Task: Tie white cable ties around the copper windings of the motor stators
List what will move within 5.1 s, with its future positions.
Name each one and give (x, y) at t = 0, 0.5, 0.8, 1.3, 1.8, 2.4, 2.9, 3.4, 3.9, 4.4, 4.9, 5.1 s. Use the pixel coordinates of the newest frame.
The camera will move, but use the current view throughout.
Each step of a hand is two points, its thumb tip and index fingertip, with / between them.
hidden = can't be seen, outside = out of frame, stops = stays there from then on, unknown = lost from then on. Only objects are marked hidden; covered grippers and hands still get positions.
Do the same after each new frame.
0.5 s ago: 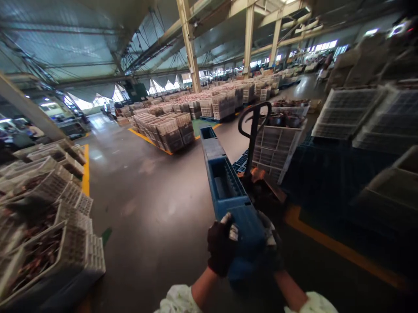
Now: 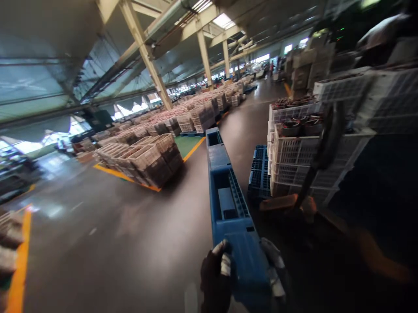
blue plastic pallet: (227, 196) (199, 144) (199, 128) (206, 114) (216, 103) (227, 95) (235, 89) (243, 84) (248, 80) (253, 78) (257, 75) (257, 74)
left hand: (222, 258)/(222, 246) (190, 163)/(193, 162) (192, 139)/(193, 138) (202, 121)/(203, 120) (212, 109)/(213, 108) (225, 99)/(226, 99) (233, 92)/(234, 92) (242, 87)/(243, 86) (247, 83)/(247, 83) (252, 80)/(252, 80) (256, 78)/(256, 77) (257, 77)/(257, 76)

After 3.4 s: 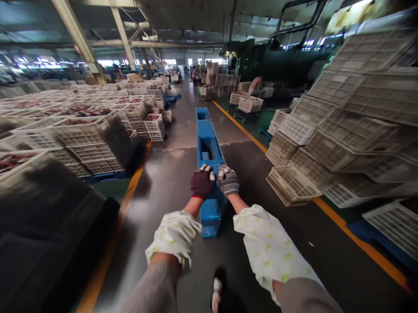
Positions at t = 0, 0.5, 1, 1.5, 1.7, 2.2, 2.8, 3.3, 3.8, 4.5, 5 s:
blue plastic pallet: (208, 151) (203, 113) (200, 99) (199, 91) (198, 90) (196, 86) (195, 83) (193, 81) (192, 79) stops
left hand: (211, 175)/(210, 169) (201, 123)/(200, 122) (199, 106)/(199, 106) (198, 97)/(198, 97) (198, 95)/(198, 94) (196, 89)/(196, 89) (194, 86)/(194, 86) (192, 83)/(192, 84) (191, 81)/(191, 82) stops
right hand: (221, 172)/(219, 169) (206, 124)/(205, 124) (203, 107)/(202, 107) (201, 97)/(201, 98) (201, 94)/(200, 95) (198, 89)/(198, 90) (196, 86)/(196, 87) (194, 84)/(193, 84) (192, 82)/(192, 82) stops

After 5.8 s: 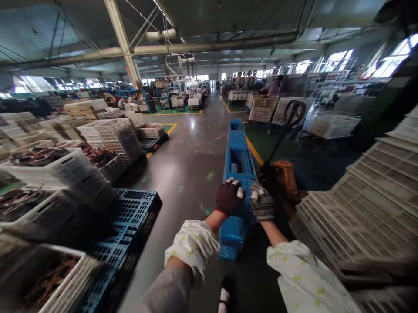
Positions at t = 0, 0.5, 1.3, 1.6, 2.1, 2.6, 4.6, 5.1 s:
blue plastic pallet: (238, 165) (240, 123) (239, 105) (238, 102) (237, 97) (236, 95) (238, 90) (245, 89)
left hand: (242, 190)/(239, 182) (237, 135)/(237, 133) (238, 112)/(237, 111) (238, 107)/(238, 107) (235, 102)/(235, 101) (234, 99)/(234, 99) (232, 92)/(233, 92) (240, 92)/(241, 92)
right hand: (255, 192)/(251, 188) (245, 136)/(243, 136) (242, 112)/(241, 112) (242, 107)/(241, 107) (239, 102)/(238, 102) (238, 99)/(237, 99) unknown

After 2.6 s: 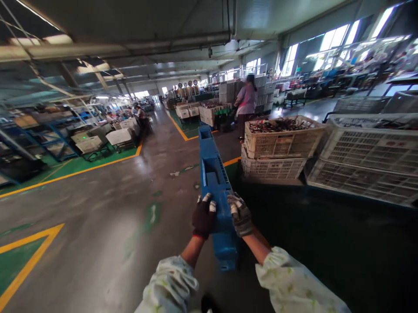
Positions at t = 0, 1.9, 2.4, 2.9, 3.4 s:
blue plastic pallet: (214, 177) (194, 122) (205, 116) (227, 108) (250, 100)
left hand: (212, 206)/(210, 197) (182, 127)/(184, 127) (197, 122)/(198, 122) (218, 114)/(220, 114) (243, 106)/(245, 106)

